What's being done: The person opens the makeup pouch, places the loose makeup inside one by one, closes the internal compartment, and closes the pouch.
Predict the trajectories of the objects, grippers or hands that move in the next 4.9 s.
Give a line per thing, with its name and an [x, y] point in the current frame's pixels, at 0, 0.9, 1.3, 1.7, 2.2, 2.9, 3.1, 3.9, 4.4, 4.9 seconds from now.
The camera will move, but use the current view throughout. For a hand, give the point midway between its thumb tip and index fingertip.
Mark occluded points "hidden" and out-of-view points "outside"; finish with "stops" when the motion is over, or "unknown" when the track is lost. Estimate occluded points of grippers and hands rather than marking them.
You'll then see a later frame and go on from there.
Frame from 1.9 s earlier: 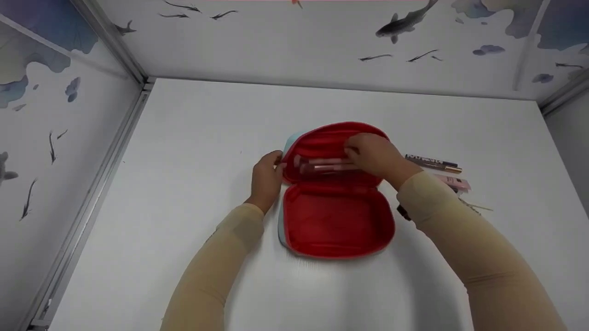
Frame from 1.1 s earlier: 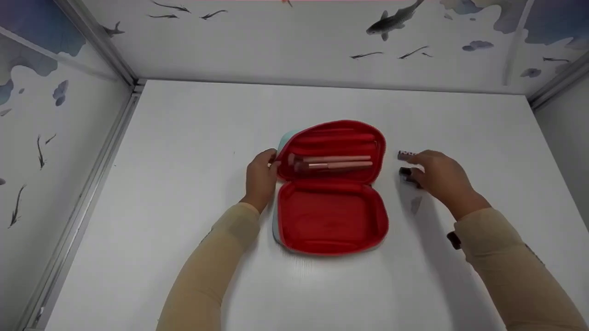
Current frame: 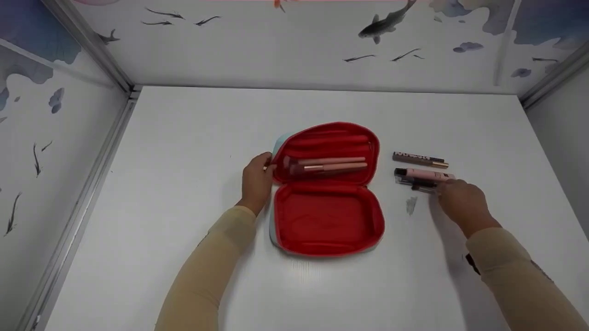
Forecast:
small thin makeup brush: [433, 191] [429, 186] [414, 167] [392, 161] [368, 148] [337, 142] [332, 145] [328, 152] [325, 157] [323, 156]
right hand: [441, 195] [430, 192] [411, 167] [386, 158] [360, 149] [336, 146] [335, 148] [341, 150] [339, 153] [335, 153]

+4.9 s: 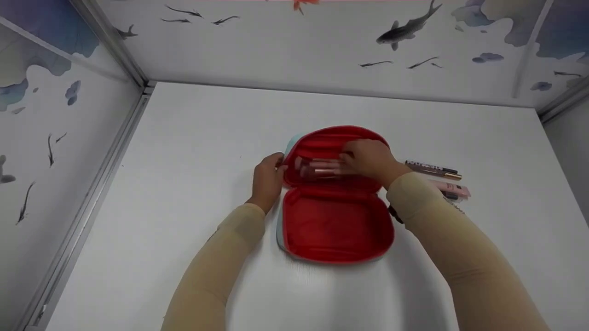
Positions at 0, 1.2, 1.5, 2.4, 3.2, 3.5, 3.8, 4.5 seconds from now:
black makeup pen with clear cap: [447, 194] [447, 194] [447, 194] [447, 194] [447, 194] [447, 194] [442, 195] [431, 194]
left hand: [292, 164] [291, 161] [292, 161] [288, 200] [290, 226] [291, 230] [291, 235] [291, 237]
right hand: [346, 159] [404, 183] [422, 191] [442, 207] [440, 203] [438, 200] [434, 195] [431, 194]

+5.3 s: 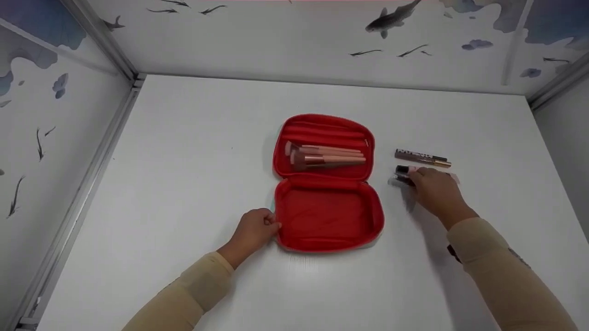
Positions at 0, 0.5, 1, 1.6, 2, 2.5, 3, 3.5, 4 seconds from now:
black makeup pen with clear cap: [410, 182] [405, 186] [369, 195] [337, 217] [327, 232] [327, 236] stops
right hand: [412, 181] [403, 186] [365, 197] [337, 224] [330, 239] [334, 242] [335, 235] [354, 197] [395, 169]

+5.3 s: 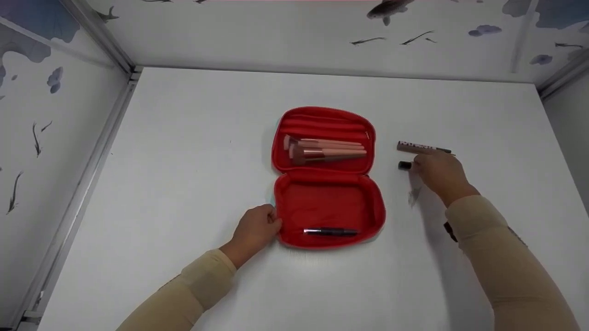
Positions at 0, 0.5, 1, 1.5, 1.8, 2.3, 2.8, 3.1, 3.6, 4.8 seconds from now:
pink tube with black cap: [421, 167] [421, 170] [406, 173] [369, 185] [346, 196] [326, 216] [322, 218] [322, 218] [322, 220] [332, 222]
right hand: [416, 169] [416, 174] [402, 175] [365, 186] [345, 197] [326, 218] [323, 224] [323, 222] [322, 227] [357, 173]

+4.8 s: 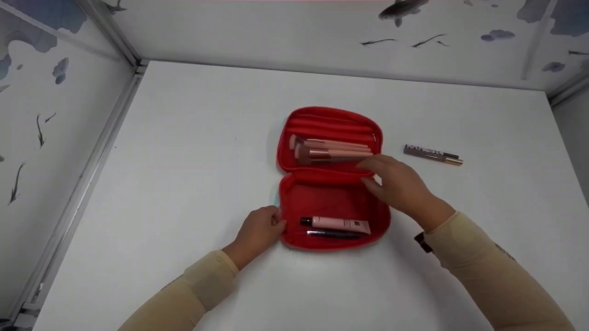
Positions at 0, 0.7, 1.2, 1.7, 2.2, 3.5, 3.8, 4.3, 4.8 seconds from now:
brown and gold makeup pencil: [433, 156] [433, 156] [421, 154] [421, 153] [420, 157] [401, 167] [388, 176] [361, 191] [341, 208]
right hand: [363, 176] [425, 156] [428, 157] [430, 157] [430, 160] [403, 172] [390, 179] [365, 194] [346, 211]

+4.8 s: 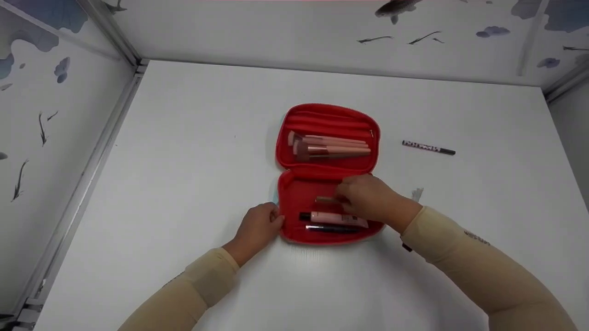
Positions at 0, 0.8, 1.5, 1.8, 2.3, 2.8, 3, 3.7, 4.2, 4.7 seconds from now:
brown and gold makeup pencil: [338, 201] [327, 207] [327, 208] [335, 207] stops
patterned eyeliner pen with black cap: [429, 148] [429, 148] [429, 148] [429, 148] [429, 148] [429, 148] [429, 148] [429, 148] [421, 132] [419, 133]
right hand: [344, 206] [333, 214] [334, 217] [333, 214] [342, 198] [381, 162] [397, 158] [420, 151] [426, 147] [426, 147]

